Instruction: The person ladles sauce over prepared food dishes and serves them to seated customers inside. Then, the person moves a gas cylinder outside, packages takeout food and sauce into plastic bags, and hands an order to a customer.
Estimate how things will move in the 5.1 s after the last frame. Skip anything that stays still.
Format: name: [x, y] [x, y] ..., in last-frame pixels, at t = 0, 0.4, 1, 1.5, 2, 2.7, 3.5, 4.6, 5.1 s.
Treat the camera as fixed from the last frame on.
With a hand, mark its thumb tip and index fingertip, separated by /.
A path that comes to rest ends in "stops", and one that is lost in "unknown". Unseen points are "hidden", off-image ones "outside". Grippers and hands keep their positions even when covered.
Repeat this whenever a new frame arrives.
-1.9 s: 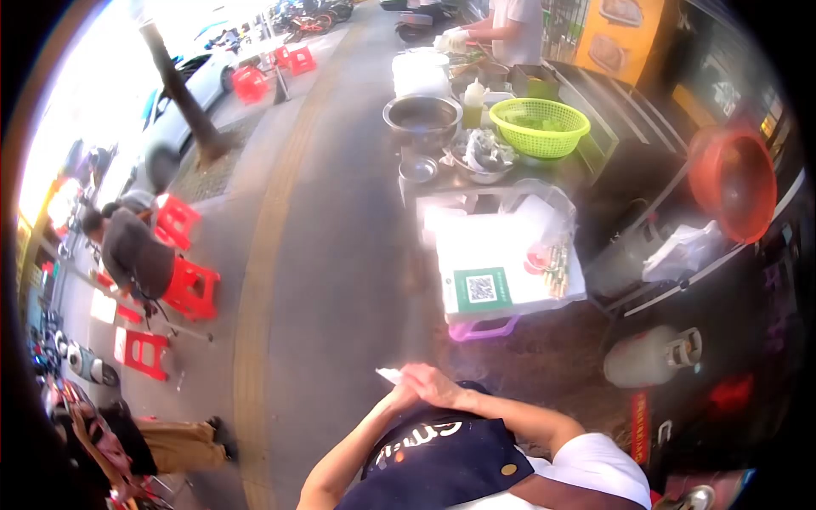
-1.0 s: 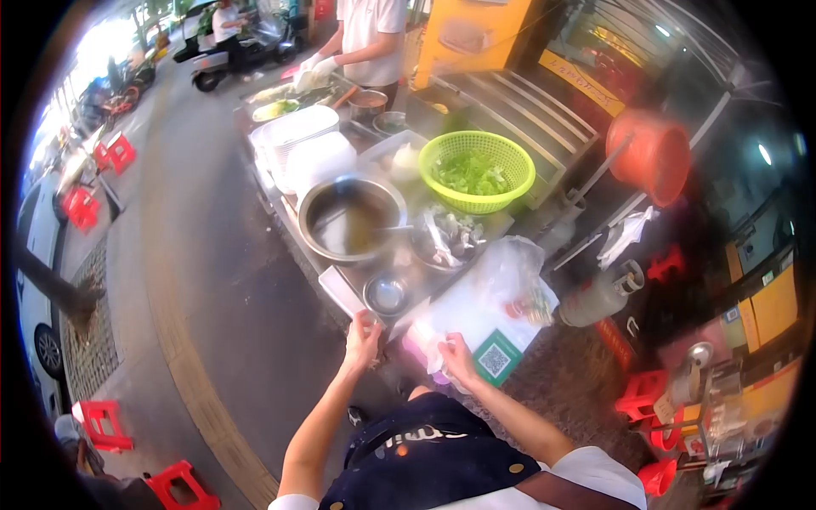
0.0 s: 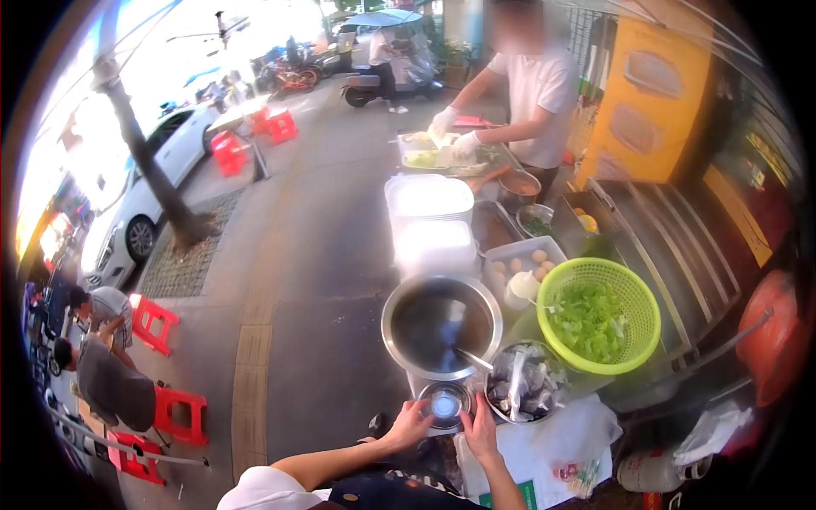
white rectangular plate of rice rolls with egg and lettuce: [426, 159] [426, 159] [426, 159] [426, 159] [426, 159] [426, 159] [426, 159] [426, 159] [469, 260]
left hand: [433, 418]/[426, 401] [431, 417]/[430, 397] [378, 380]/[389, 378] [366, 355]/[375, 355] [351, 275]/[358, 277] [362, 182]/[366, 184] [368, 176]/[372, 179] [379, 176]/[390, 181] [391, 183]/[399, 183]
right hand: [461, 414]/[481, 393] [461, 430]/[478, 414] [452, 420]/[472, 419] [412, 398]/[420, 391] [336, 296]/[338, 293] [350, 206]/[352, 205] [344, 183]/[348, 184] [332, 235]/[337, 237] [385, 277]/[390, 280]

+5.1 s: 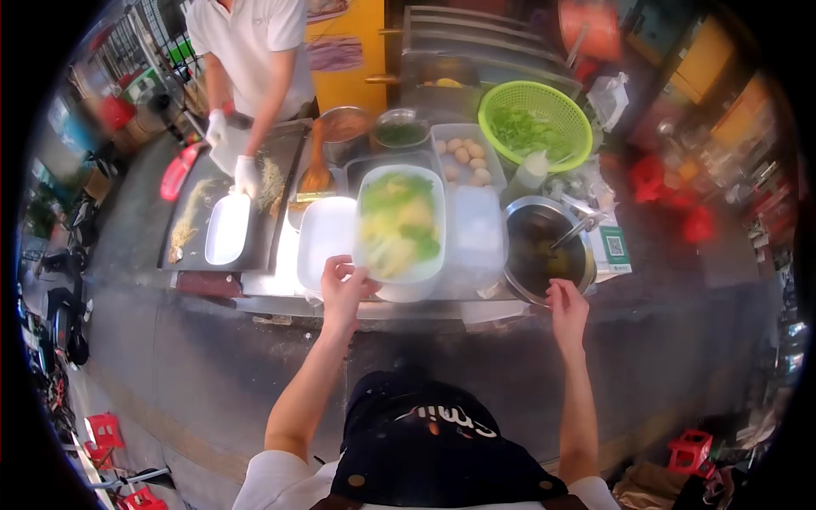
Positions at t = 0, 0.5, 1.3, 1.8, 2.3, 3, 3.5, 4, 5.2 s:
white rectangular plate of rice rolls with egg and lettuce: [400, 224] [367, 240] [417, 258] [403, 231] [407, 225] [414, 218] [442, 226] [459, 235] [470, 232]
long-handled metal ladle: [573, 232] [581, 228] [581, 271] [575, 291] [571, 295] [566, 300] [593, 276] [618, 235] [566, 218]
left hand: [364, 270]/[353, 259] [364, 275]/[362, 252] [492, 310]/[476, 283] [468, 279]/[455, 251] unknown
right hand: [556, 287]/[554, 283] [587, 236]/[597, 222] [596, 260]/[591, 258] [599, 297]/[599, 291] unknown

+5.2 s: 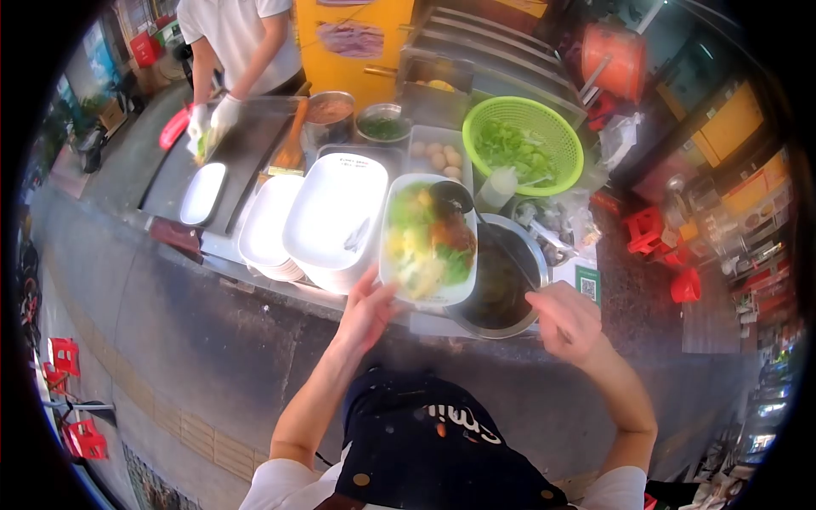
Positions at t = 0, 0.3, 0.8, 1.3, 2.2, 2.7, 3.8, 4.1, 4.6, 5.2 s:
white rectangular plate of rice rolls with egg and lettuce: [428, 240] [424, 235] [421, 234] [425, 234] [429, 236] [424, 234] [425, 236] [444, 243] [580, 298] [673, 318]
long-handled metal ladle: [491, 238] [454, 272] [444, 288] [541, 255] [565, 293] [527, 232] [524, 260] [520, 307] hidden hidden
left hand: [394, 283]/[394, 256] [389, 279]/[391, 254] [386, 276]/[387, 251] [387, 274]/[389, 249] [389, 274]/[390, 249] [386, 273]/[387, 250] [385, 274]/[388, 248] [397, 278]/[403, 254] [549, 333]/[545, 307] [662, 326]/[657, 315]
right hand: [540, 309]/[535, 295] [511, 347]/[497, 341] [526, 353]/[504, 344] [587, 326]/[581, 312] [626, 303]/[613, 301] [610, 238]/[590, 235] [548, 322]/[546, 310] [535, 346]/[535, 335] [581, 350]/[582, 335] [680, 343]/[674, 335]

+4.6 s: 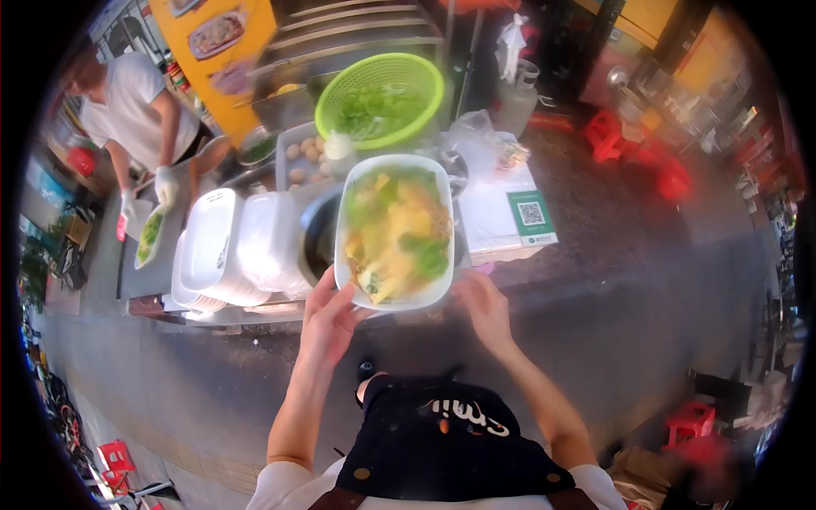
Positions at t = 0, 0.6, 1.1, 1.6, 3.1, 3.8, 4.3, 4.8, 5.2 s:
white rectangular plate of rice rolls with egg and lettuce: [395, 232] [627, 210] [654, 142] [622, 72] outside outside outside outside outside
left hand: [351, 285]/[355, 257] [610, 223]/[601, 213] [646, 143]/[641, 141] [619, 74]/[615, 72] outside outside outside outside outside
right hand: [465, 289]/[465, 271] [650, 238]/[640, 230] [668, 161]/[662, 159] [636, 84]/[631, 83] outside outside outside outside outside

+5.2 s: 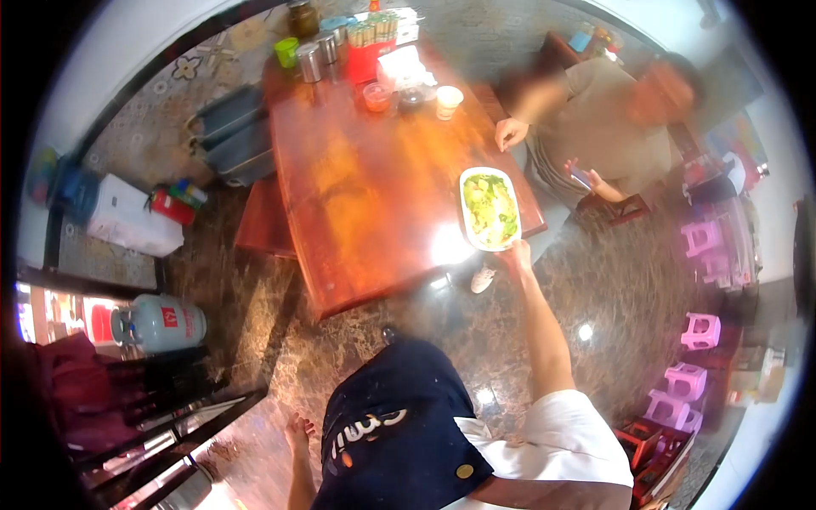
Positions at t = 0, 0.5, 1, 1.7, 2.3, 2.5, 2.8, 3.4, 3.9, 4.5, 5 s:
left hand: [299, 417]/[297, 412] [315, 471]/[314, 467] outside outside outside outside outside unknown
right hand: [513, 236]/[503, 236] [526, 215]/[521, 212] [255, 384]/[257, 380] outside outside outside outside [123, 486]/[124, 486] unknown

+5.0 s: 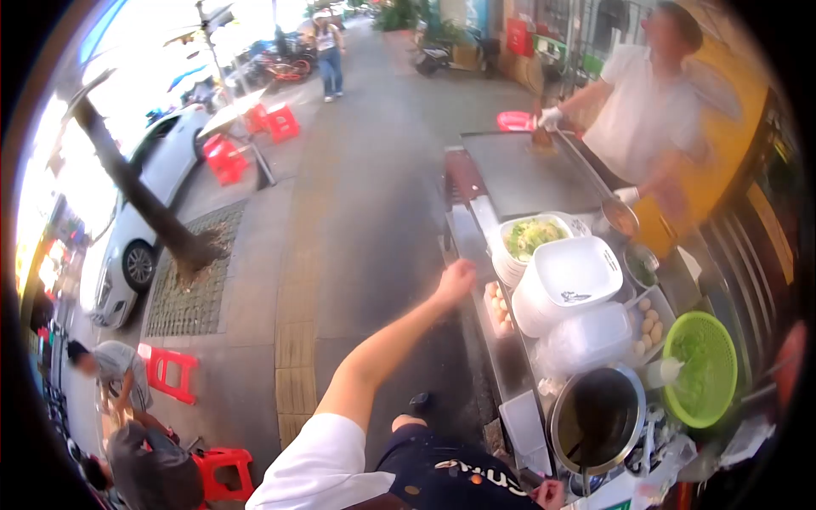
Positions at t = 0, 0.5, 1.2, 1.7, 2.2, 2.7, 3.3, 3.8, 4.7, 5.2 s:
white rectangular plate of rice rolls with lettuce: [534, 237] [538, 236] [497, 216] [539, 307] [598, 422] [603, 396] [602, 369] [606, 349] [609, 333] [608, 331]
long-handled metal ladle: [584, 462] [582, 464] [577, 448] [590, 456] [597, 477] [601, 475] [621, 479] [618, 476] [619, 473] [656, 421]
left hand: [472, 273]/[474, 268] [504, 231]/[500, 229] [463, 226]/[475, 222] [483, 325]/[501, 302] [540, 428]/[560, 403] [548, 402]/[565, 379] [552, 379]/[567, 358] [560, 358]/[573, 338] [570, 339]/[581, 331] [570, 335]/[578, 326]
right hand: [542, 483]/[548, 479] [569, 474]/[586, 478] [598, 450]/[597, 448] [598, 477]/[598, 473] [606, 508]/[605, 503] [619, 507]/[615, 501] outside/[638, 509] outside/[636, 506] outside/[636, 507] [698, 466]/[691, 462]

